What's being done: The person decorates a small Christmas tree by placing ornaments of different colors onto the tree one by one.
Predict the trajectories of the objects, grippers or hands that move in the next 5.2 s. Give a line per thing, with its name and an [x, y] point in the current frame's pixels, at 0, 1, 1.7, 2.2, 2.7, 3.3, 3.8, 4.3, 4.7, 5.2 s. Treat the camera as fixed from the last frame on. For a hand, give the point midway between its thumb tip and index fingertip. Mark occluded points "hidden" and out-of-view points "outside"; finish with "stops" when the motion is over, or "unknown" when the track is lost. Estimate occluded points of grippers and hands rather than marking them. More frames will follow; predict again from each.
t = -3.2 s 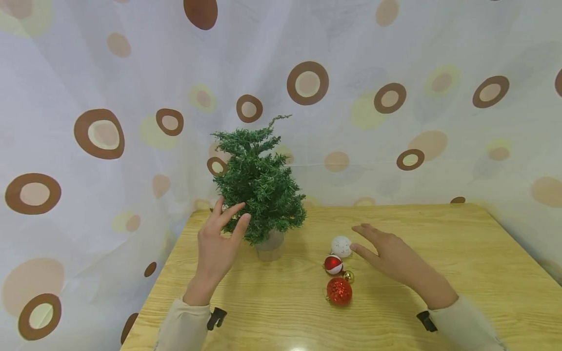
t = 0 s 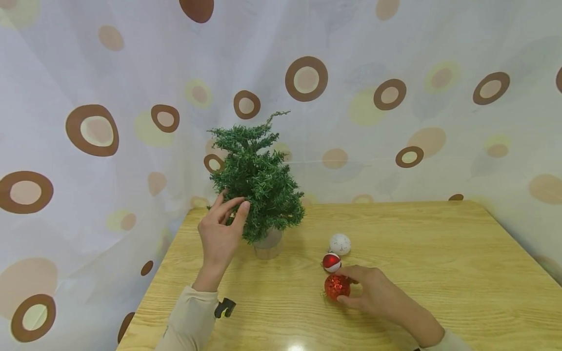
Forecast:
red glitter ball ornament: [337, 287] [331, 254] [322, 235] [318, 229] [315, 225] [314, 225] [312, 229] [290, 244] stops
left hand: [254, 201] [255, 202] [256, 205] [248, 207] [282, 220] [300, 230] [296, 221] [301, 220] [301, 222] [296, 222]
right hand: [340, 284] [337, 253] [329, 235] [326, 229] [323, 224] [321, 224] [321, 228] [322, 234] [308, 232] [296, 228]

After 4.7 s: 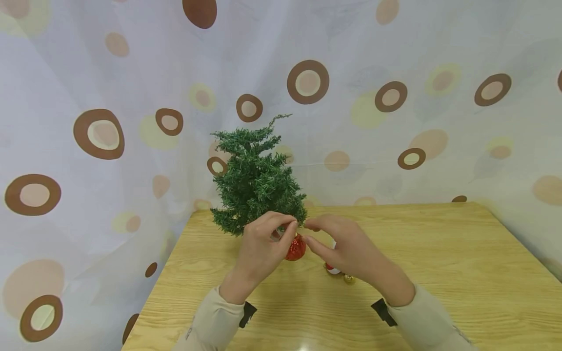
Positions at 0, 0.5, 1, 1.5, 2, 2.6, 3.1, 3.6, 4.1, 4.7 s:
red glitter ball ornament: [293, 247] [291, 247] [284, 241] [276, 230] [270, 222] [274, 214] [275, 220] [277, 224] [278, 223] [281, 220]
left hand: [303, 223] [298, 223] [287, 219] [275, 207] [266, 198] [265, 195] [268, 201] [268, 198] [272, 197] [271, 194]
right hand: [310, 233] [298, 229] [293, 221] [282, 207] [274, 198] [273, 193] [273, 201] [275, 205] [279, 205] [296, 203]

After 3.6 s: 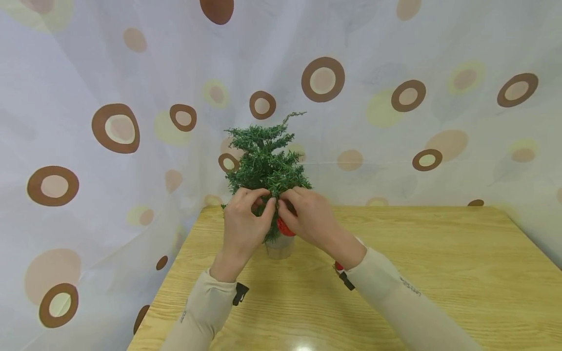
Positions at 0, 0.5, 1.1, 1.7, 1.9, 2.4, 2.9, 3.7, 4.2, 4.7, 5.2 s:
right hand: [287, 203] [291, 203] [308, 202] [328, 215] [333, 221] [342, 239] [346, 249] [344, 260] stops

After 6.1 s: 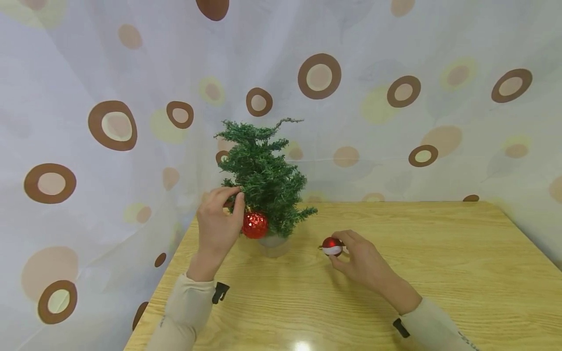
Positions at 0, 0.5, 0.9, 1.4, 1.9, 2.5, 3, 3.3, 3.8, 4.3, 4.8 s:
red glitter ball ornament: [255, 225] [233, 224] [224, 222] stops
red and white ball ornament: [332, 247] [331, 240] [329, 237] [329, 232] [327, 227] [325, 221] [326, 219] [325, 220] [324, 224] [315, 235] [307, 239]
left hand: [250, 192] [237, 188] [232, 186] [233, 185] [248, 188] [298, 211] [314, 218] [314, 219] [311, 217] [312, 218] [316, 218]
right hand: [336, 245] [335, 237] [334, 236] [333, 232] [332, 227] [330, 222] [329, 219] [330, 219] [328, 224] [320, 237] [321, 231]

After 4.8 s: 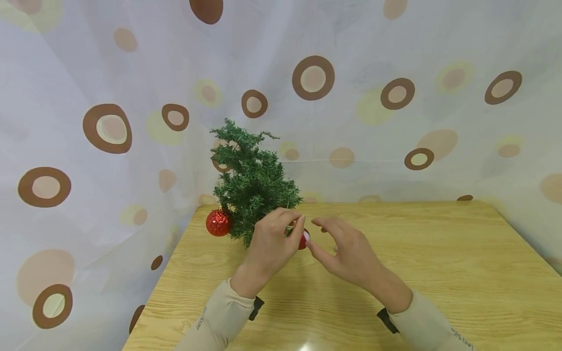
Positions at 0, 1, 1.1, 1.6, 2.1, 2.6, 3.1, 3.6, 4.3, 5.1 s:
red and white ball ornament: [302, 239] [305, 232] [304, 229] [296, 217] [293, 212] [295, 219] stops
left hand: [311, 218] [306, 217] [304, 214] [297, 201] [292, 193] [295, 203] [292, 201] [273, 194] [265, 196] [266, 196]
right hand: [316, 230] [312, 217] [310, 213] [301, 200] [298, 194] [299, 203] [298, 204] [297, 204] [312, 206] [343, 221]

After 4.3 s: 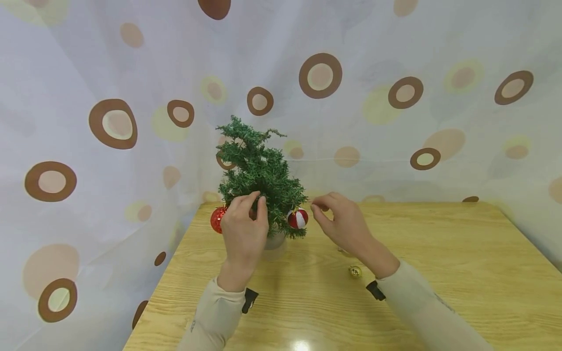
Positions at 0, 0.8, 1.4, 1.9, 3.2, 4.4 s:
right hand: [317, 206] [347, 220] [350, 232] stops

